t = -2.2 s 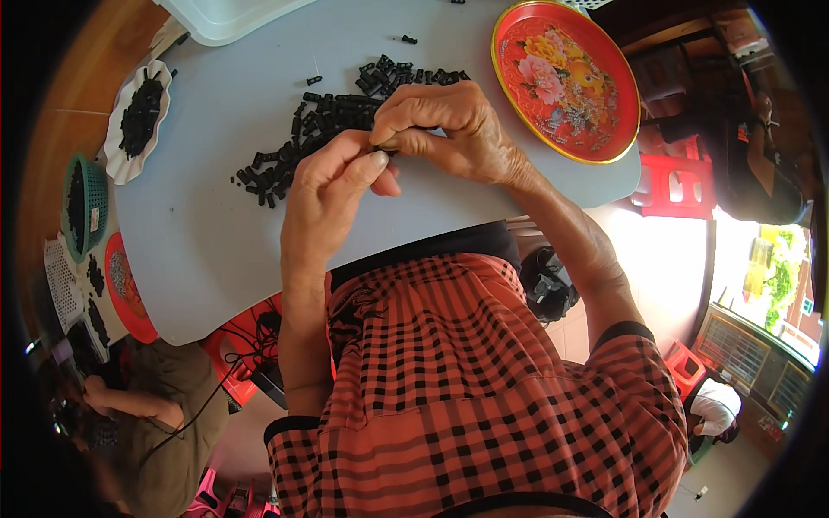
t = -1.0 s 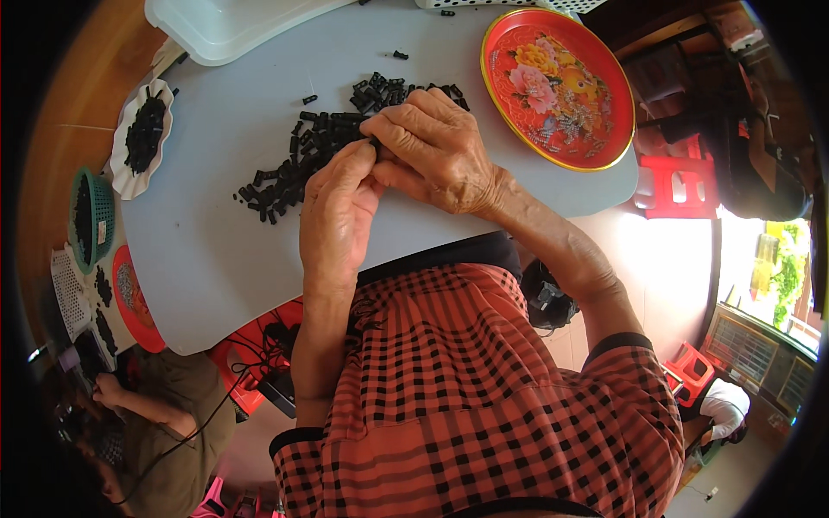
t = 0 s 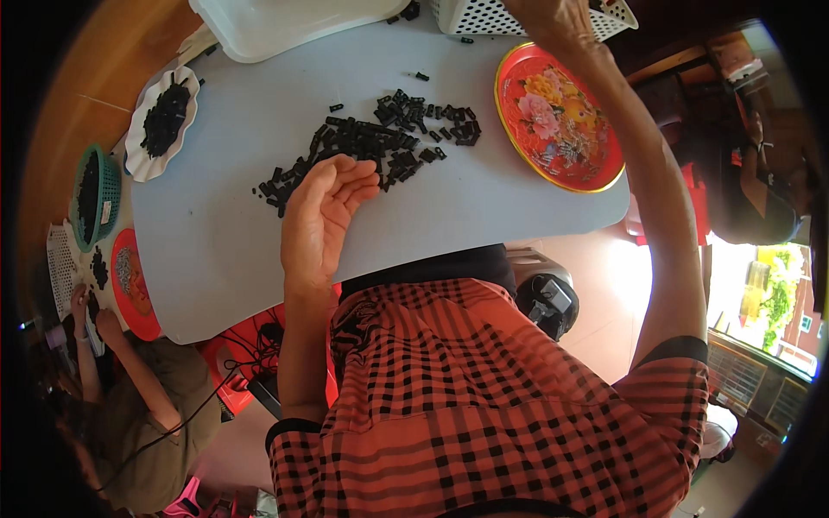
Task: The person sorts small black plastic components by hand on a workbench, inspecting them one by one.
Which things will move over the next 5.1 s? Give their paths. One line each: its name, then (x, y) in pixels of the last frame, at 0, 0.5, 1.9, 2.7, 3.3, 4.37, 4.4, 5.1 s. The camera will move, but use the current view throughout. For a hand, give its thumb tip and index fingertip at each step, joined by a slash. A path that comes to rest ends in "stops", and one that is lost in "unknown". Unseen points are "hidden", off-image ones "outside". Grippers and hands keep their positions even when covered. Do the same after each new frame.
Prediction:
small black plastic component: hidden hidden (426, 153) (420, 146) (345, 144) (408, 151) (408, 151) (403, 136)
small black plastic component: (335, 107) (335, 107) (335, 107) (335, 107) (343, 99) (402, 138) (403, 137) hidden
left hand: (325, 168)/(350, 163) (359, 177)/(382, 172) (424, 162)/(428, 144) (413, 151)/(427, 137) (340, 154)/(354, 140) (404, 153)/(419, 145) (405, 153)/(418, 145) (397, 138)/(411, 131)
right hand: outside (353, 114)/(353, 109) (519, 84)/(515, 79) (431, 138)/(418, 134) (353, 96)/(338, 95) (415, 137)/(409, 132) (415, 138)/(410, 132) (417, 152)/(405, 106)

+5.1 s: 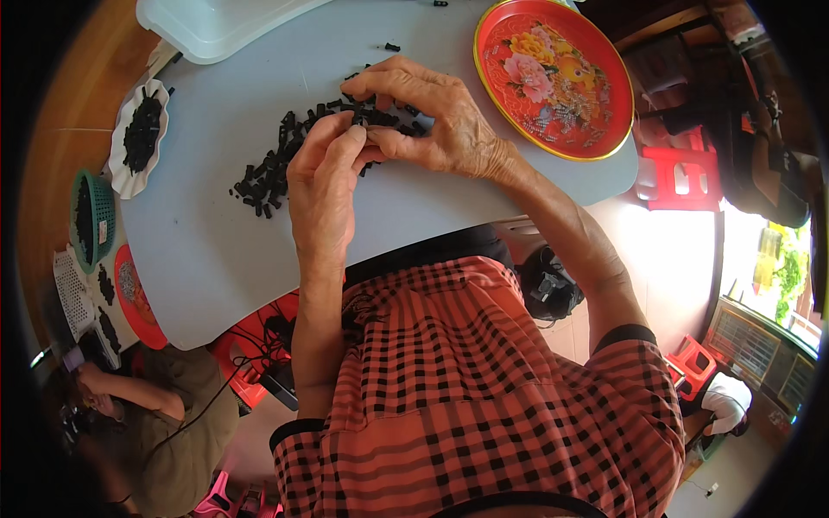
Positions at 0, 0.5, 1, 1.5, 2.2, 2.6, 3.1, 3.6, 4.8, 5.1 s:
small black plastic component: hidden hidden hidden hidden (299, 117) (324, 152) (403, 133) (416, 128) (348, 140) (329, 141)
left hand: (352, 125)/(368, 115) (358, 126)/(375, 119) (354, 114)/(380, 124) (387, 168)/(424, 165) (369, 178)/(393, 174) (327, 162)/(314, 133) (398, 137)/(411, 126) (409, 134)/(424, 129) (343, 146)/(358, 129) (323, 151)/(340, 138)
right hand: (377, 136)/(355, 90) (370, 148)/(350, 104) (369, 144)/(360, 101) outside (312, 112)/(302, 111) (349, 149)/(336, 142) (492, 44)/(489, 38) (492, 53)/(495, 48) (334, 89)/(330, 83) (331, 70)/(322, 65)

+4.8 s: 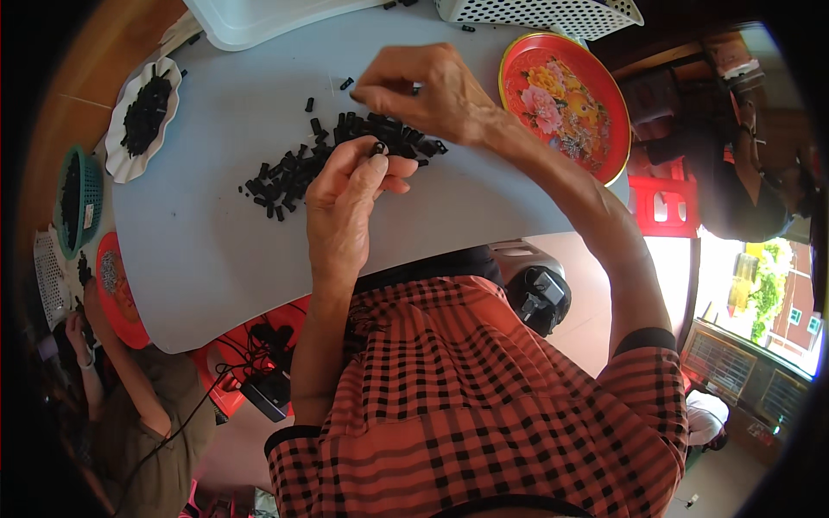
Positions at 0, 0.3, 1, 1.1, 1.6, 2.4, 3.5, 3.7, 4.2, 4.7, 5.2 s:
small black plastic component: (380, 149) (362, 147) (396, 146) (399, 146) (401, 145) (399, 145) (411, 121) hidden hidden hidden hidden
small black plastic component: (346, 84) (352, 76) (397, 133) (400, 133) hidden hidden hidden hidden hidden hidden hidden
left hand: (376, 154)/(389, 140) (355, 156)/(372, 145) (378, 147)/(407, 157) (379, 147)/(407, 157) (404, 148)/(408, 149) (387, 144)/(411, 152) (387, 120)/(422, 121) (377, 129)/(420, 135) (360, 165)/(394, 166) (367, 176)/(396, 173) (300, 152)/(309, 135)
right hand: (372, 96)/(366, 89) (362, 75)/(352, 69) (408, 132)/(389, 127) (413, 132)/(396, 127) (419, 141)/(415, 138) (412, 154)/(403, 122) (421, 131)/(412, 96) outside (332, 96)/(317, 93) (336, 115)/(329, 112) (366, 100)/(360, 95)

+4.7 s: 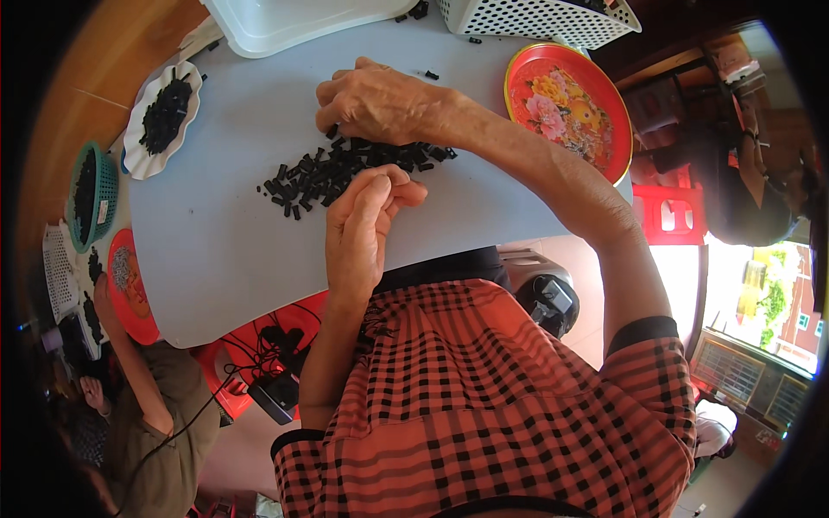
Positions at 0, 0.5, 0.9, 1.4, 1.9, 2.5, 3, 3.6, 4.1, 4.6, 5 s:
small black plastic component: (339, 106) (339, 106) (359, 110) (385, 115) (411, 121) (446, 144) (434, 143) (395, 173) (395, 176) (389, 168) (410, 165)
left hand: (377, 179)/(404, 177) (316, 156)/(324, 142) (322, 170)/(335, 157) (323, 156)/(318, 141) (408, 132)/(404, 117) (440, 154)/(444, 139) (430, 152)/(433, 138) (390, 180)/(396, 166) (394, 184)/(398, 171) (383, 179)/(397, 167) (397, 171)/(415, 161)
right hand: (348, 124)/(341, 122) (375, 110)/(370, 106) (328, 73)/(308, 64) (338, 114)/(335, 112) (467, 102)/(462, 101) (514, 93)/(513, 88) (449, 139)/(435, 131) (377, 108)/(363, 101) (366, 124)/(364, 119) (382, 134)/(368, 127) (410, 151)/(396, 144)

